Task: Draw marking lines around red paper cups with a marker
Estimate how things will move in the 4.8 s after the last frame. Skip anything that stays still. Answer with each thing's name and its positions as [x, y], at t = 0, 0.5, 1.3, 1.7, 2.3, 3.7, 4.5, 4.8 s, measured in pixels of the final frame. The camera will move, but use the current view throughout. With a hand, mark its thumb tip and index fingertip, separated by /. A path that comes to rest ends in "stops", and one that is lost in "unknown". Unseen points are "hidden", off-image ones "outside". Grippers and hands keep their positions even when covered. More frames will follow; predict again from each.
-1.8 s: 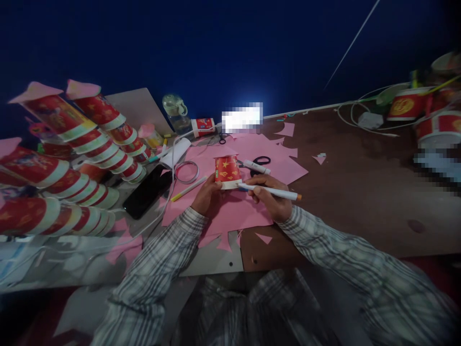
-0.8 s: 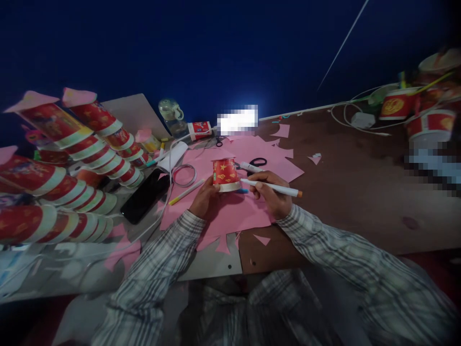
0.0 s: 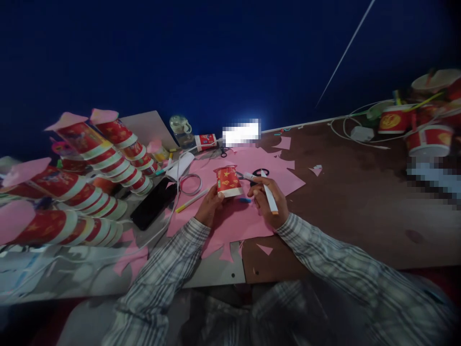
red paper cup with pink cone top: [228, 181] [228, 184] [230, 188] [232, 189] stops
left hand: [224, 193]/[230, 182] [227, 197]/[228, 183] [234, 204]/[229, 184] stops
right hand: [256, 189]/[253, 180] [251, 193]/[248, 182] [254, 194]/[255, 176] [258, 197]/[250, 187] [254, 198]/[246, 189] [255, 198]/[247, 191] [254, 201]/[247, 195] [256, 196]/[248, 190]

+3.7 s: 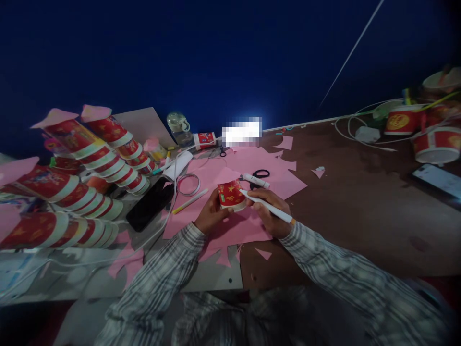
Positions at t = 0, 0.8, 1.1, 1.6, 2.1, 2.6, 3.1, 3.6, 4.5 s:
left hand: [235, 209]/[230, 189] [234, 208]/[230, 188] [235, 209]/[230, 189] [234, 209]/[230, 188] [235, 209]/[230, 188] [238, 213]/[231, 189] [241, 216]/[233, 191] stops
right hand: [254, 203]/[246, 195] [254, 206]/[246, 199] [256, 201]/[248, 194] [255, 202]/[247, 196] [255, 201]/[248, 194] [251, 210]/[244, 200] stops

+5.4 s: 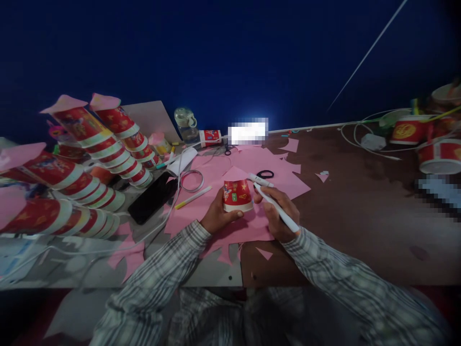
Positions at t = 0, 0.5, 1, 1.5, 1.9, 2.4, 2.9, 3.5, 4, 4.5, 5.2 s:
white marker with orange end: [277, 208] [270, 209] [266, 211] [266, 211] [265, 211] [265, 212] [263, 213] [268, 209] stops
left hand: [245, 213]/[236, 189] [241, 212]/[237, 184] [245, 211]/[236, 185] [246, 213]/[236, 184] [246, 213]/[237, 185] [246, 213]/[236, 184] [246, 213]/[236, 185] [246, 212]/[236, 184] [247, 213]/[236, 184] [246, 213]/[236, 183] [242, 207]/[235, 179]
right hand: [264, 204]/[259, 191] [254, 203]/[251, 189] [256, 211]/[250, 195] [252, 209]/[247, 198] [251, 208]/[247, 198] [251, 208]/[246, 198] [252, 210]/[245, 202] [255, 204]/[249, 196] [256, 209]/[249, 204] [254, 210]/[248, 201] [253, 208]/[248, 199]

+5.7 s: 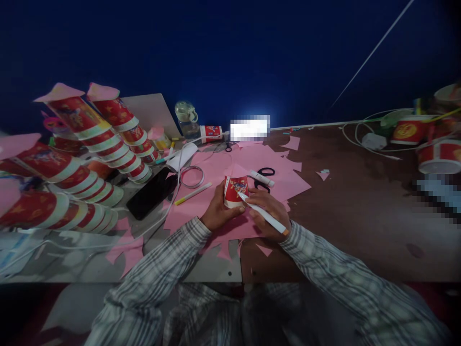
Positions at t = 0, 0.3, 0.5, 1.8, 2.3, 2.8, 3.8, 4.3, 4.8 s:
white marker with orange end: [264, 213] [267, 210] [267, 210] [272, 206] [266, 208] [267, 210] [266, 211] stops
right hand: [250, 210]/[244, 201] [253, 208]/[247, 198] [252, 206]/[247, 196] [258, 204]/[252, 195] [252, 205]/[247, 197] [255, 206]/[250, 198] [253, 208]/[248, 199] [253, 209]/[246, 203] [249, 208]/[243, 200]

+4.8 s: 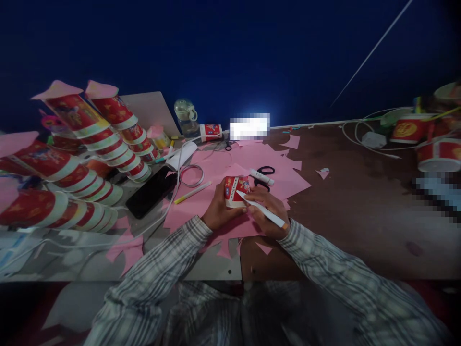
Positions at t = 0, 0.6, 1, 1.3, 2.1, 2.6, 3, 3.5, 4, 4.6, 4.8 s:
red paper cup with pink cone top: [237, 189] [236, 189] [237, 189] [236, 189] [236, 188] [236, 189] [236, 187] [241, 189] [248, 186] [243, 185] [237, 187]
white marker with orange end: [263, 209] [267, 210] [269, 206] [269, 207] [278, 194] [268, 191] [266, 190] [266, 190] [271, 186] [269, 189] [264, 192]
right hand: [249, 206]/[243, 198] [253, 206]/[246, 201] [255, 202]/[249, 196] [255, 202]/[250, 198] [265, 189]/[263, 175] [252, 195]/[257, 174] [249, 197]/[256, 172] [246, 200]/[257, 172] [249, 195]/[264, 169] [247, 199]/[261, 171] [245, 202]/[255, 174]

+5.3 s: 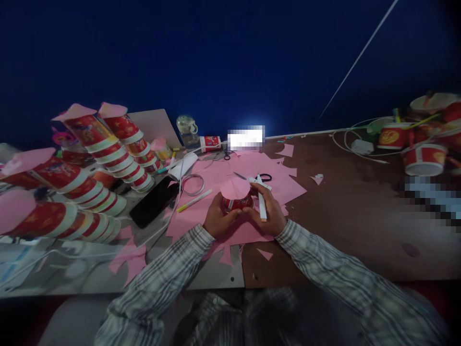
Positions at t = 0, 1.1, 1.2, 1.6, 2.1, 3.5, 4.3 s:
white marker with orange end: [261, 199] [267, 197] [268, 197] [265, 196] [262, 196] [270, 214] [267, 213]
left hand: [243, 209]/[235, 192] [234, 202]/[234, 189] [232, 200]/[234, 189] [222, 196]/[239, 185] [238, 208]/[233, 184] [243, 210]/[234, 188] [237, 202]/[230, 186]
right hand: [245, 207]/[250, 183] [253, 200]/[256, 182] [252, 202]/[256, 183] [253, 201]/[254, 182] [253, 204]/[251, 184] [262, 219]/[249, 201] [258, 217]/[248, 201]

